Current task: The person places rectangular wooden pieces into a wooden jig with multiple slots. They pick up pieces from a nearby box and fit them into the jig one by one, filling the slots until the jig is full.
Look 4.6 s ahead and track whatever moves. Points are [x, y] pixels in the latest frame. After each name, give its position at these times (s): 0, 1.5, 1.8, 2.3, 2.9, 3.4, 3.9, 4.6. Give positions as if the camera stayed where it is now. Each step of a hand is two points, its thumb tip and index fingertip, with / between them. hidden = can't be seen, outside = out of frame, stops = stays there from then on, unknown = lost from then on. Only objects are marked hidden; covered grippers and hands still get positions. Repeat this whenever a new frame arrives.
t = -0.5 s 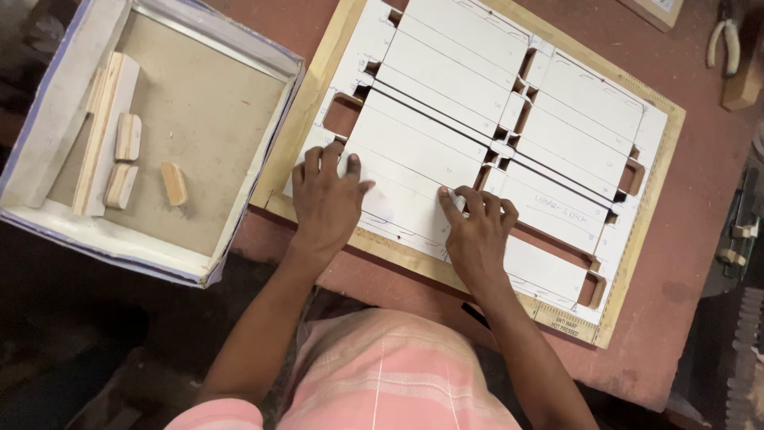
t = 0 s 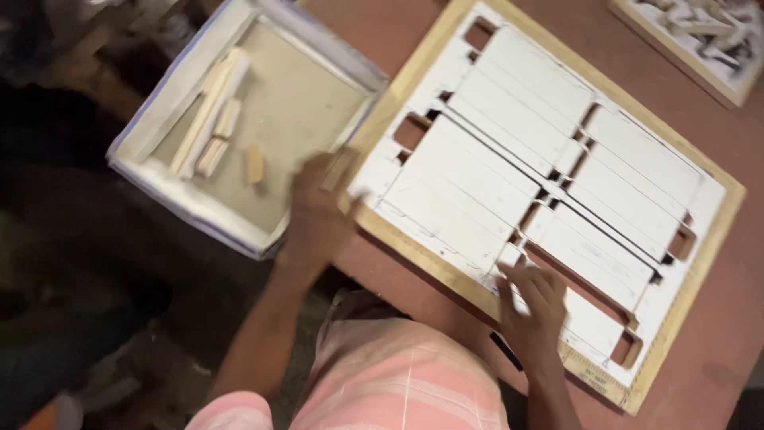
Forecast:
long white-faced wooden piece: [210, 113] [587, 292] [598, 280] [601, 281] [593, 275] stops
handful of small wooden blocks: [226, 143] [226, 143] [226, 143] [226, 143] [226, 143] [226, 143] [235, 101] [282, 103]
left hand: [362, 196]/[351, 153] [529, 276]/[543, 251] [534, 262]/[547, 246] [533, 265]/[550, 251] [524, 285]/[525, 270] [303, 180]/[256, 132] [254, 137]/[247, 101] [291, 131]/[291, 81]
right hand: [500, 279]/[501, 267] [618, 328]/[627, 306] [625, 316]/[632, 298] [633, 329]/[640, 313] [632, 326]/[643, 320] [613, 339]/[614, 335] [575, 311]/[582, 303] [521, 273]/[510, 255]

